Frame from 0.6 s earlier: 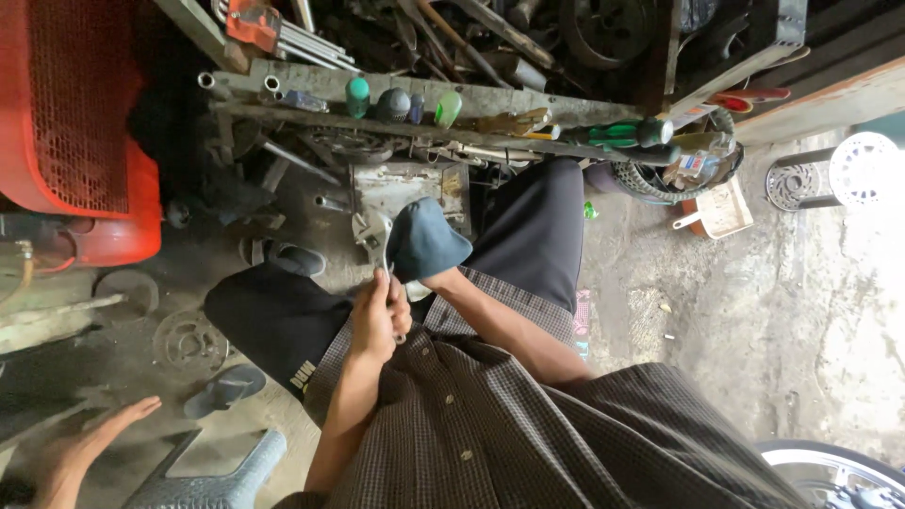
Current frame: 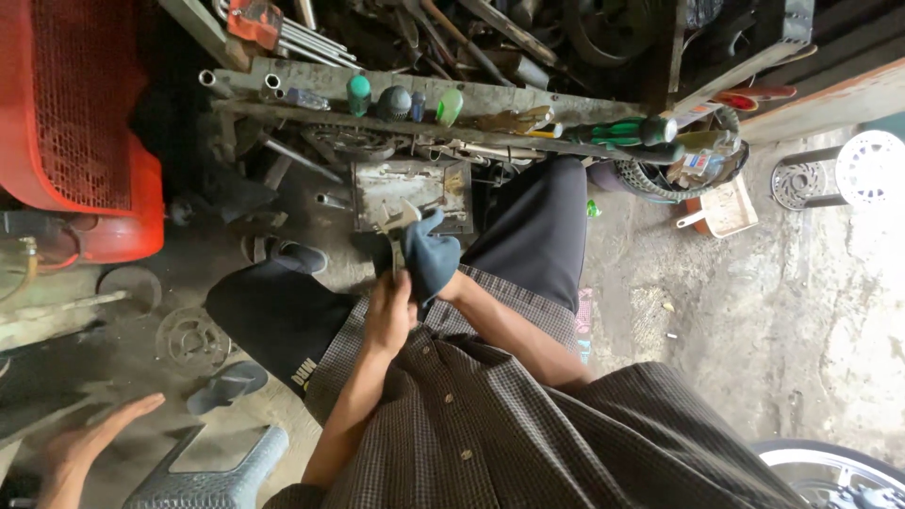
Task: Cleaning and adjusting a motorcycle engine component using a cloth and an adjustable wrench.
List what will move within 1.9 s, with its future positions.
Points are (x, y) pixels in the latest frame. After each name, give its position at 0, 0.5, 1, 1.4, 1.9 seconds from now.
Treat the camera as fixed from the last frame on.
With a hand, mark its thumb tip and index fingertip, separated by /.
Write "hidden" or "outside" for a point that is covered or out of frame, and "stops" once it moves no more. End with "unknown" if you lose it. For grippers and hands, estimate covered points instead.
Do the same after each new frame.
silver adjustable wrench: (397, 264) (375, 273) (366, 269) (387, 266) (386, 277)
dark blue cloth: (428, 254) (414, 244) (431, 236) (426, 235) (442, 224)
left hand: (395, 269)/(408, 270) (364, 273)/(390, 302) (348, 265)/(378, 293) (382, 273)/(390, 288) (380, 282)/(390, 305)
right hand: (399, 258)/(401, 237) (387, 259)/(381, 227) (397, 267)/(387, 230) (396, 263)/(394, 216) (402, 213)/(415, 205)

